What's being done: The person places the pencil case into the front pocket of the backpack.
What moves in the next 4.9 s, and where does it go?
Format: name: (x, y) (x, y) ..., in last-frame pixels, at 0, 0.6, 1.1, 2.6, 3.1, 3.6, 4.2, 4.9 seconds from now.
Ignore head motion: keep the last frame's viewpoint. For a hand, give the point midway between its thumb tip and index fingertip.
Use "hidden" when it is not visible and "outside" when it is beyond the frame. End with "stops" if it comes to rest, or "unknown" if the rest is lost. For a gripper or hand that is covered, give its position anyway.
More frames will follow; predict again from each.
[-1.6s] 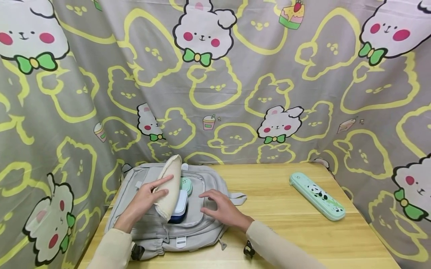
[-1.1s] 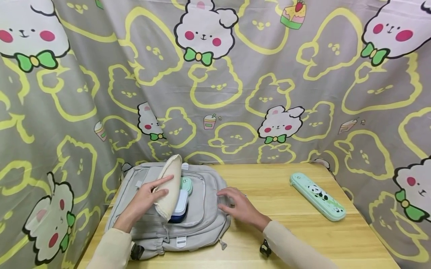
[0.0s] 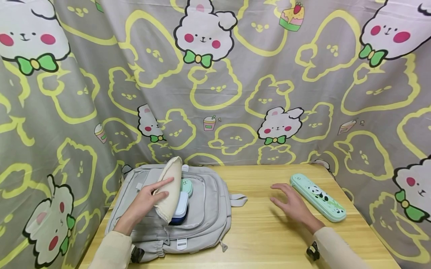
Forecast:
mint green panda pencil case: (318, 197) (318, 197) (318, 197) (318, 197) (317, 197) (313, 196) (299, 192) (281, 188)
right hand: (272, 194) (289, 194) (303, 194) (322, 200) (324, 201) (319, 200) (305, 197) (288, 193)

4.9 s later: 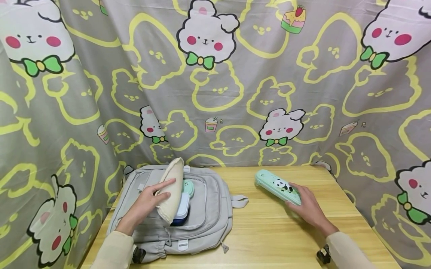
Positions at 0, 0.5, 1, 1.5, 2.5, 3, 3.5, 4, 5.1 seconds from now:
mint green panda pencil case: (283, 189) (269, 186) (254, 185) (243, 183) (223, 184) (217, 185) (211, 186) (207, 184) (202, 182)
right hand: (289, 194) (275, 190) (261, 189) (250, 188) (230, 188) (224, 189) (218, 189) (216, 187) (210, 185)

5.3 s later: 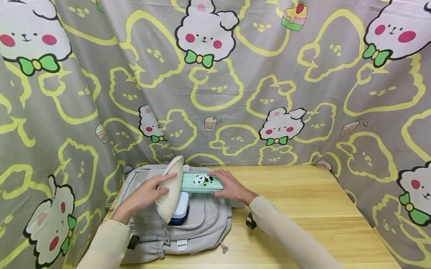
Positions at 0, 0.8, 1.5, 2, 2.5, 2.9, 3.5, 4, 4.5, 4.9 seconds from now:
mint green panda pencil case: (201, 182) (201, 182) (195, 183) (191, 182) (192, 183) (191, 183) (191, 183) (188, 182) stops
left hand: (173, 182) (179, 171) stops
right hand: (210, 185) (210, 185) (204, 184) (198, 184) (205, 186) (210, 187) (213, 187) (209, 185) (204, 185) (199, 184)

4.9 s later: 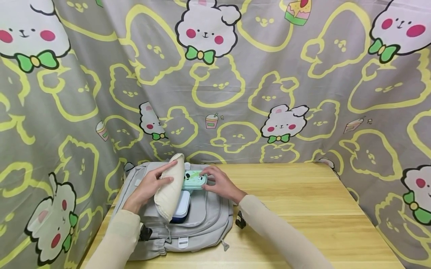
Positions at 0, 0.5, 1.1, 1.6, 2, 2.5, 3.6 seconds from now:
gray backpack's cream-lined pocket flap: (170, 188) (170, 188) (169, 188) (169, 188) (171, 188) (172, 188) (187, 191)
left hand: (174, 170) (174, 170) (174, 170) (174, 171) (175, 170) (176, 172) (192, 171)
right hand: (201, 182) (196, 182) (191, 182) (189, 181) (189, 182) (191, 183) (232, 175)

